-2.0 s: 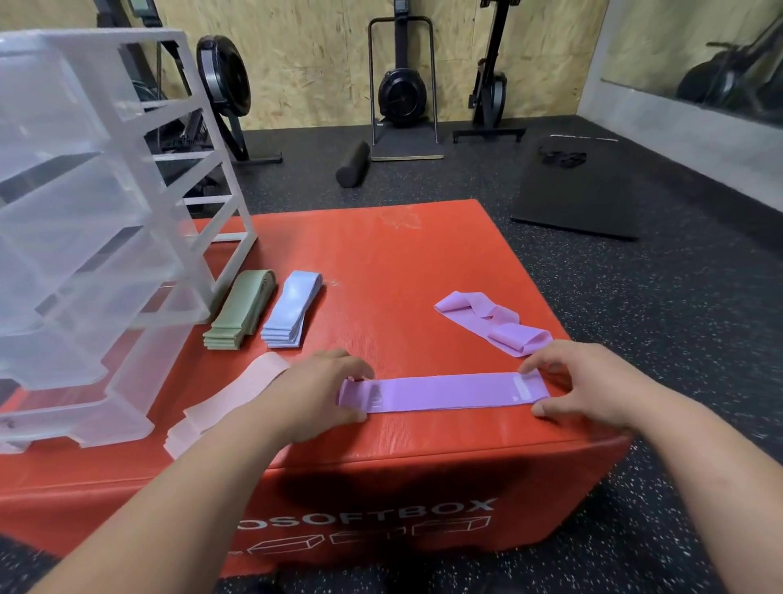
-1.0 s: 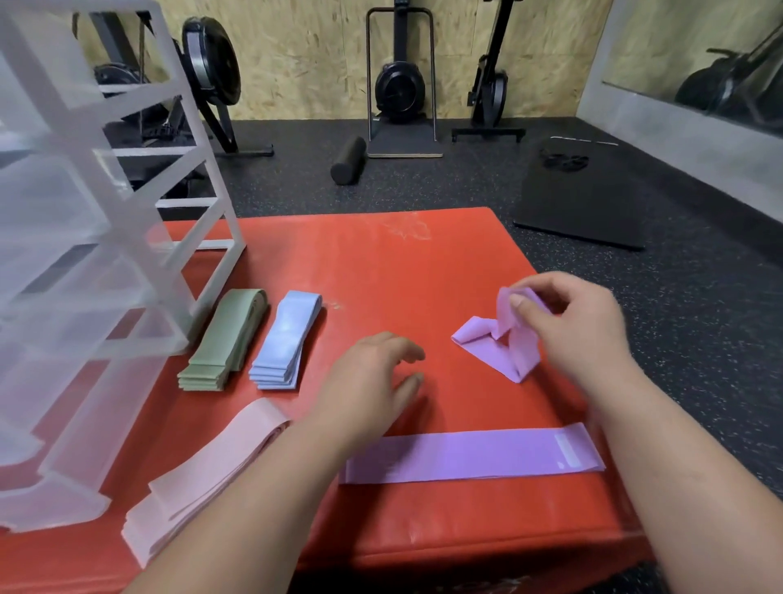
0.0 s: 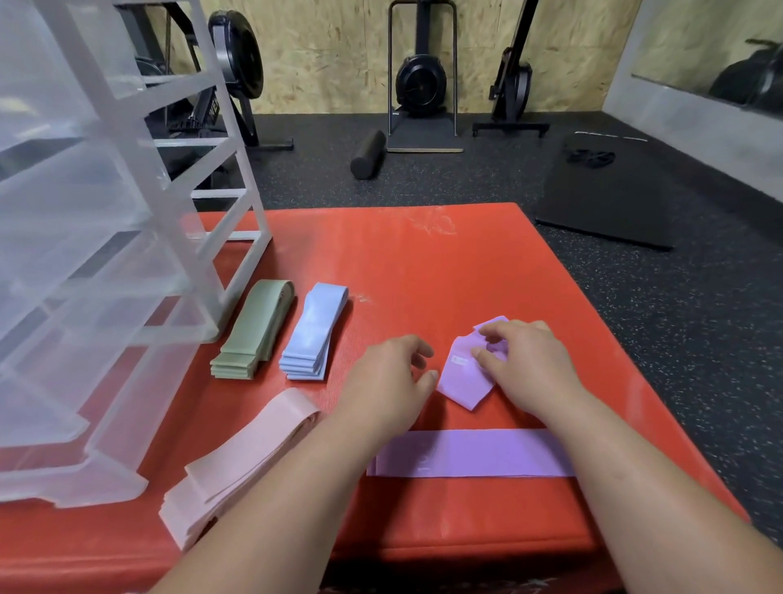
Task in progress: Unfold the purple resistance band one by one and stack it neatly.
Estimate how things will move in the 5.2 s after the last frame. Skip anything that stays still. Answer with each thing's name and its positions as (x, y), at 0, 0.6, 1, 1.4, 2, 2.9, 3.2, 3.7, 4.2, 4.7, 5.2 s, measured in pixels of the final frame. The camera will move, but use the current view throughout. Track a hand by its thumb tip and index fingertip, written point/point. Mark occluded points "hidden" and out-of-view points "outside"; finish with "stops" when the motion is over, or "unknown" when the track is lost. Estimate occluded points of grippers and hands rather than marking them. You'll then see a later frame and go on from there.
purple resistance band: (470, 367) (487, 309) (473, 314) (479, 277) (499, 334) (506, 346) (491, 368) (496, 370) (495, 370) (498, 372) (508, 440)
left hand: (431, 367)/(430, 352) (409, 323)/(409, 306) (442, 313)/(426, 271) (447, 367)/(444, 354) (420, 359)/(416, 356) (410, 335)/(410, 320) (388, 361)/(396, 339) (397, 359)/(393, 355) (406, 361)/(392, 370) (398, 360)/(389, 354) (393, 405)/(382, 396)
right hand: (477, 349)/(476, 332) (503, 271)/(498, 263) (482, 266)/(483, 238) (525, 223)/(535, 203) (583, 315)/(593, 297) (599, 329)/(598, 315) (587, 365)/(588, 350) (589, 372)/(592, 350) (585, 355)/(593, 362) (596, 362)/(605, 355) (623, 428)/(634, 414)

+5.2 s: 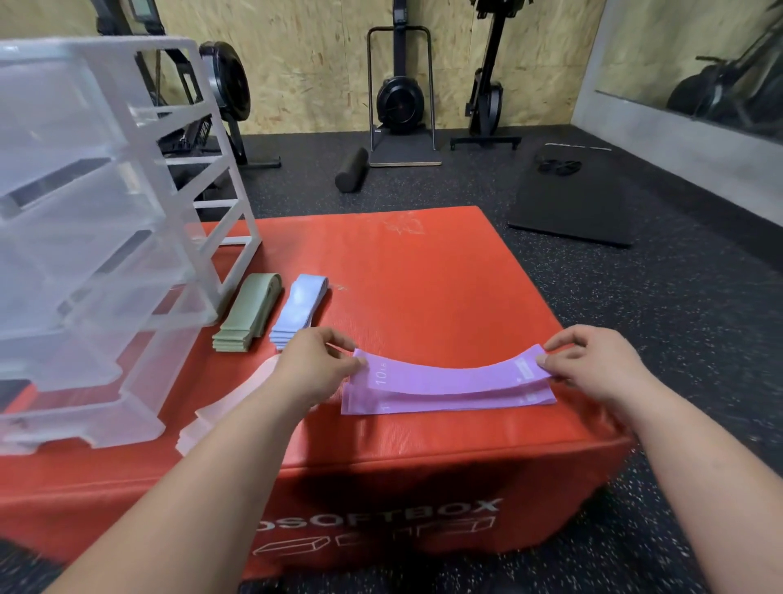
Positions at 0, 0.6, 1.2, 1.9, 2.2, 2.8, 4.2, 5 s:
stack of purple resistance bands: (449, 402) (449, 402) (452, 396) (452, 393) (454, 392) (450, 391) (395, 396) (401, 396)
left hand: (361, 360)/(352, 353) (358, 372)/(349, 363) (373, 409)/(380, 371) (378, 414)/(386, 377) (377, 414)/(379, 387) (448, 345)/(447, 356) (337, 385)/(337, 373) (368, 418)/(377, 375)
right hand: (539, 367)/(546, 356) (533, 384)/(543, 375) (538, 410)/(521, 375) (540, 398)/(557, 400) (545, 398)/(550, 393) (483, 361)/(489, 338) (432, 410)/(420, 381) (423, 417)/(421, 384)

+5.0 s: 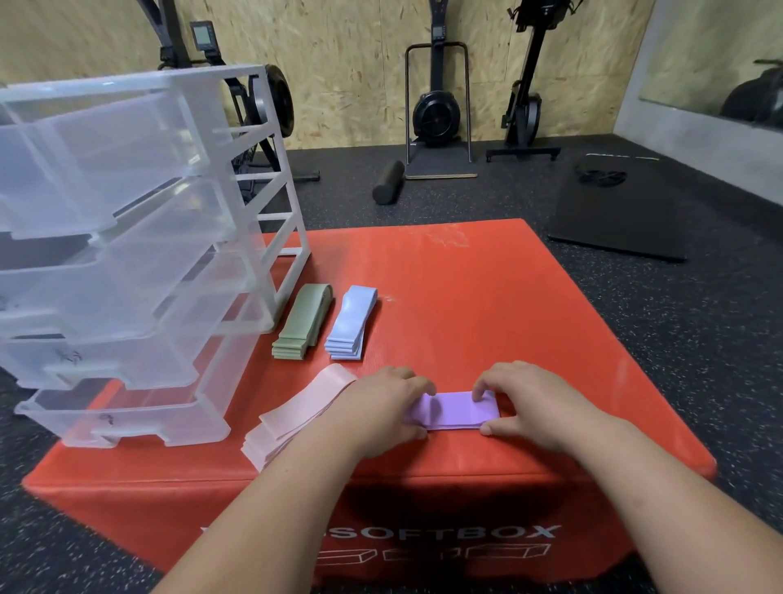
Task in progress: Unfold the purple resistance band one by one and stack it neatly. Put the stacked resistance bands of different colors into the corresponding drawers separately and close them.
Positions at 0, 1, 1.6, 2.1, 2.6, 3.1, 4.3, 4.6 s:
stack of purple resistance bands: (453, 410) (439, 413) stops
stack of green resistance bands: (303, 320) (303, 320) (303, 320) (303, 320) (307, 305) (307, 306) (267, 234) (213, 205)
left hand: (424, 431)/(432, 389) (407, 435)/(394, 395) (281, 428)/(276, 379) (306, 327)/(291, 309) (308, 317)/(295, 296) (291, 321)/(297, 310) (243, 190)/(250, 206) (174, 141)/(185, 178)
right hand: (480, 434)/(477, 399) (476, 409)/(464, 379) (324, 418)/(324, 371) (314, 302)/(318, 280) (318, 297)/(327, 293) (311, 301)/(316, 291) (268, 193)/(252, 149) (195, 128)/(186, 115)

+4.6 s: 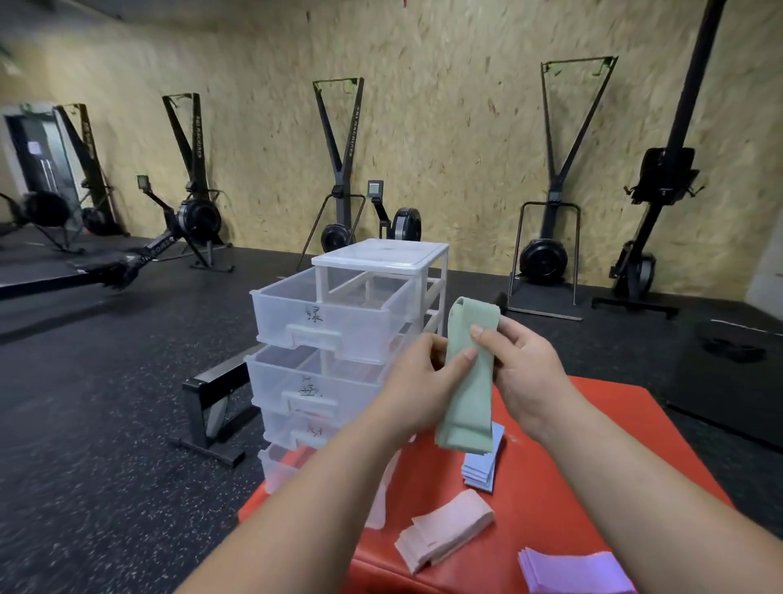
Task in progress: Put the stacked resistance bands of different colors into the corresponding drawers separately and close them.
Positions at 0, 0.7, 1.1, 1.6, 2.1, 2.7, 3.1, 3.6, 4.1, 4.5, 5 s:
stack of green resistance bands: (469, 374) (383, 287) (348, 280) (349, 328) (351, 305) stops
stack of blue resistance bands: (483, 459) (483, 459) (483, 459) (483, 459) (483, 459) (483, 459) (483, 459) (483, 452) (485, 454) (481, 442) (490, 384)
clear plastic drawer labeled 绿 (green): (333, 314) (333, 314) (329, 314) (331, 324) (339, 314) (349, 295) (348, 301) stops
left hand: (475, 347)/(458, 356) (334, 304)/(310, 308) (324, 329)/(283, 316) (323, 328)/(281, 313) (331, 319)/(289, 307) (394, 306)/(364, 291) (491, 424)/(475, 398) (477, 444)/(462, 432) (479, 453)/(470, 433) (479, 444)/(462, 414) (492, 385)/(476, 385)
right hand: (474, 334)/(464, 321) (364, 269)/(363, 277) (324, 269)/(333, 274) (335, 307)/(342, 322) (353, 259)/(350, 263) (479, 330)/(474, 329) (505, 430)/(507, 418) (491, 437)/(496, 425) (490, 435)/(494, 423) (489, 429)/(488, 415) (497, 365)/(480, 356)

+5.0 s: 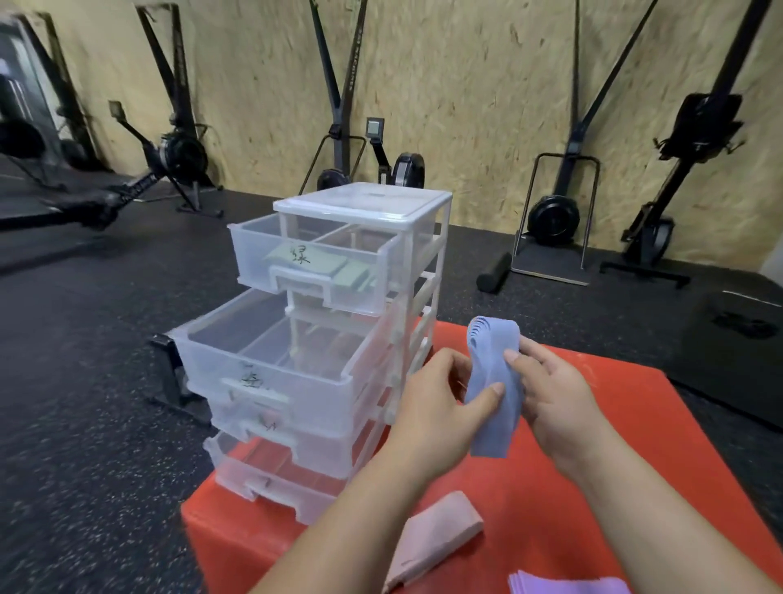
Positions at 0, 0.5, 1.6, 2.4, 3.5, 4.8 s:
stack of blue resistance bands: (494, 385) (382, 314) (280, 348) (319, 328) stops
stack of pink resistance bands: (433, 536) (433, 536) (433, 536) (441, 528) (438, 497) (302, 382)
clear plastic drawer labeled 蓝 (blue): (279, 355) (279, 355) (286, 356) (315, 325) stops
clear plastic drawer labeled 粉 (pink): (294, 426) (294, 426) (294, 426) (294, 426) (294, 426) (283, 410)
left hand: (497, 386)/(476, 384) (355, 315)/(340, 315) (295, 380)/(235, 351) (429, 524)/(429, 486) (431, 507)/(426, 503) (301, 440)/(230, 411)
right hand: (506, 358)/(484, 344) (380, 286)/(364, 291) (291, 336)/(305, 339) (469, 512)/(473, 487) (450, 490)/(443, 453) (294, 366)/(305, 370)

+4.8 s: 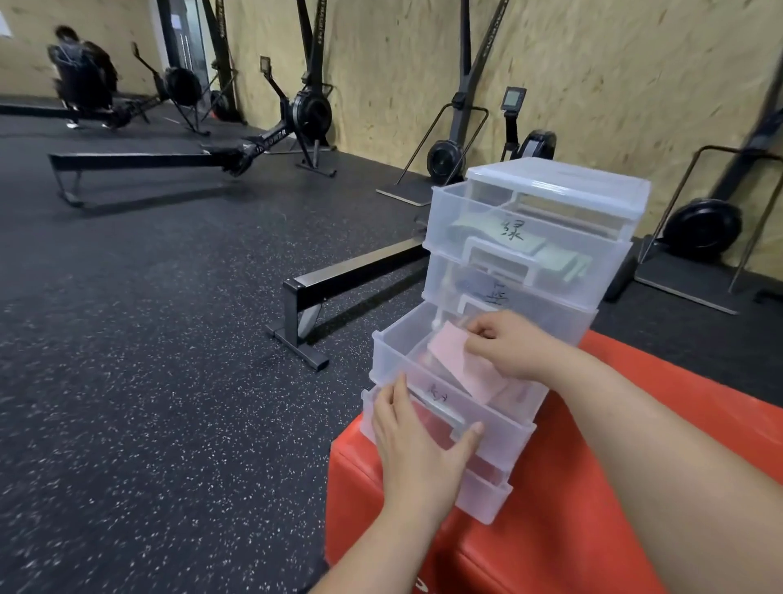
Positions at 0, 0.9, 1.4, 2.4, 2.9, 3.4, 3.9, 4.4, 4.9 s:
stack of purple resistance bands: outside outside outside outside outside (561, 529) (425, 421) (419, 427) (423, 436)
stack of pink resistance bands: (466, 361) (481, 376) stops
clear plastic drawer labeled 粉 (pink): (453, 386) (459, 379) (479, 363) stops
clear plastic drawer labeled 紫 (purple): (465, 472) (465, 472) (465, 472) (465, 472) (465, 472) (465, 472) (439, 448) (432, 442) (434, 441)
left hand: (480, 423)/(402, 374) (492, 411)/(411, 362) (523, 419)/(460, 365) outside outside (509, 468)/(506, 468) (440, 477)/(386, 427) (440, 474)/(383, 425) (443, 479)/(383, 429)
right hand: (470, 344)/(476, 350) (513, 348)/(485, 341) (640, 486)/(622, 466) outside outside (540, 482)/(529, 468) (432, 407)/(422, 407) (431, 428)/(424, 430) (443, 427)/(433, 414)

